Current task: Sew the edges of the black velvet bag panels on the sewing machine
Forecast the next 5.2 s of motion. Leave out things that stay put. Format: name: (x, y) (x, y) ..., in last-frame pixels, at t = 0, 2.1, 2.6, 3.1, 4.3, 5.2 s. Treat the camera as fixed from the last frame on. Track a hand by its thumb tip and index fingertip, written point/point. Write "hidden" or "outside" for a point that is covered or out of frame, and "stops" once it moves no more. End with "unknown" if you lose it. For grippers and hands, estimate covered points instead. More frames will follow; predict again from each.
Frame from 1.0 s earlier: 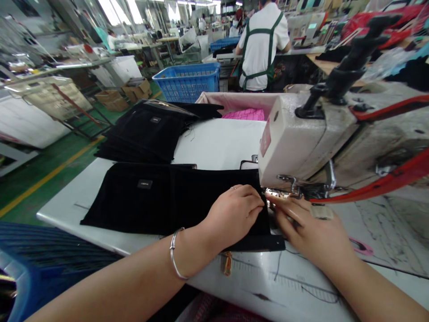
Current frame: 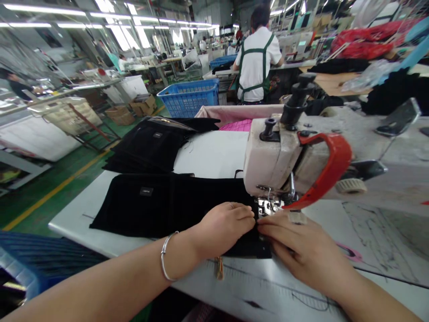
black velvet zippered bag panel: (214, 211) (212, 216) (213, 214) (214, 213) (214, 211) (220, 185)
black velvet zippered bag panel: (135, 204) (122, 205) (137, 233) (83, 150) (123, 161) (123, 161)
left hand: (251, 228)/(257, 224) (185, 190)/(194, 184) (144, 206)/(141, 199) (64, 113)/(56, 104) (254, 258)/(263, 239) (250, 223)/(258, 215)

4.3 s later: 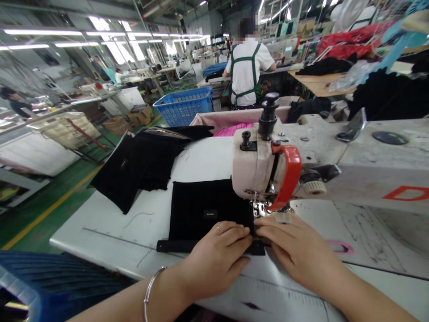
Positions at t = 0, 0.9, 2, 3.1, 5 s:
black velvet zippered bag panel: (210, 216) (215, 190) (214, 187) (212, 186) outside
left hand: (251, 260)/(258, 241) (246, 226)/(254, 218) (251, 216)/(256, 215) (247, 208)/(250, 211) (158, 217)/(167, 203)
right hand: (273, 239)/(257, 237) (273, 228)/(258, 216) (266, 225)/(257, 217) (269, 220)/(255, 214) unknown

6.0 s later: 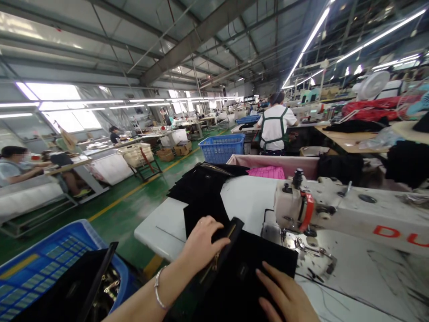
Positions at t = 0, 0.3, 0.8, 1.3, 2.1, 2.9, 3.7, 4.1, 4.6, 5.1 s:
black velvet zippered bag panel: (241, 273) (238, 276) (231, 302) (235, 313) (214, 321) (248, 256) (249, 252) (250, 257) (250, 256) (251, 247)
left hand: (230, 247)/(228, 235) (232, 246)/(228, 237) (240, 268)/(240, 262) (243, 280)/(244, 269) (239, 277)/(242, 277) (276, 230)/(279, 229) (277, 244)/(286, 240) (277, 250)/(288, 244) (278, 247)/(288, 244) (279, 307)/(293, 280)
right hand: (261, 301)/(257, 276) (262, 307)/(252, 283) (267, 284)/(269, 280) (274, 299)/(269, 294) outside (291, 263)/(275, 250) (292, 265)/(279, 256) (295, 267)/(280, 260) (293, 267)/(279, 262) (332, 277)/(308, 261)

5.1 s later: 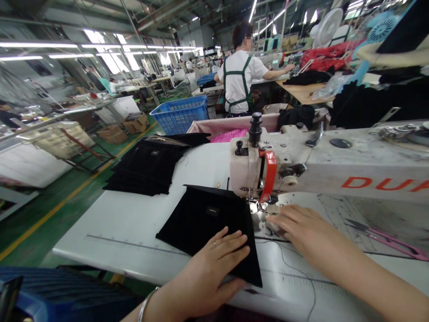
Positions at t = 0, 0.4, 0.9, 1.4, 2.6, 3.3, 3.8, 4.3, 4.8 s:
black velvet zippered bag panel: (211, 228) (212, 227) (212, 228) (212, 225) (213, 201) (211, 183) (210, 176) (220, 214) (236, 275)
left hand: (241, 283)/(255, 251) (229, 252)/(239, 243) (243, 276)/(257, 269) (251, 276)/(259, 267) (244, 245)/(251, 245) (242, 210)/(249, 211) (242, 201)/(246, 205) unknown
right hand: (290, 229)/(270, 221) (267, 277)/(265, 267) (267, 296)/(258, 295) (266, 289)/(260, 293) (264, 262)/(251, 250) (259, 231)/(251, 218) (260, 228)/(250, 222) (274, 223)/(269, 220) (268, 232)/(254, 230)

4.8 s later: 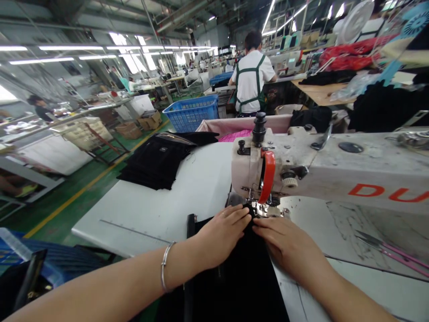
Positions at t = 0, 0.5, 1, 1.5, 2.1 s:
black velvet zippered bag panel: (231, 273) (217, 263) (215, 257) (218, 257) (214, 263)
left hand: (244, 230)/(253, 216) (234, 214)/(250, 209) (188, 232)/(183, 221) (198, 293)/(205, 266) outside
right hand: (268, 234)/(253, 230) (261, 236)/(251, 234) (253, 236)/(254, 230) outside outside

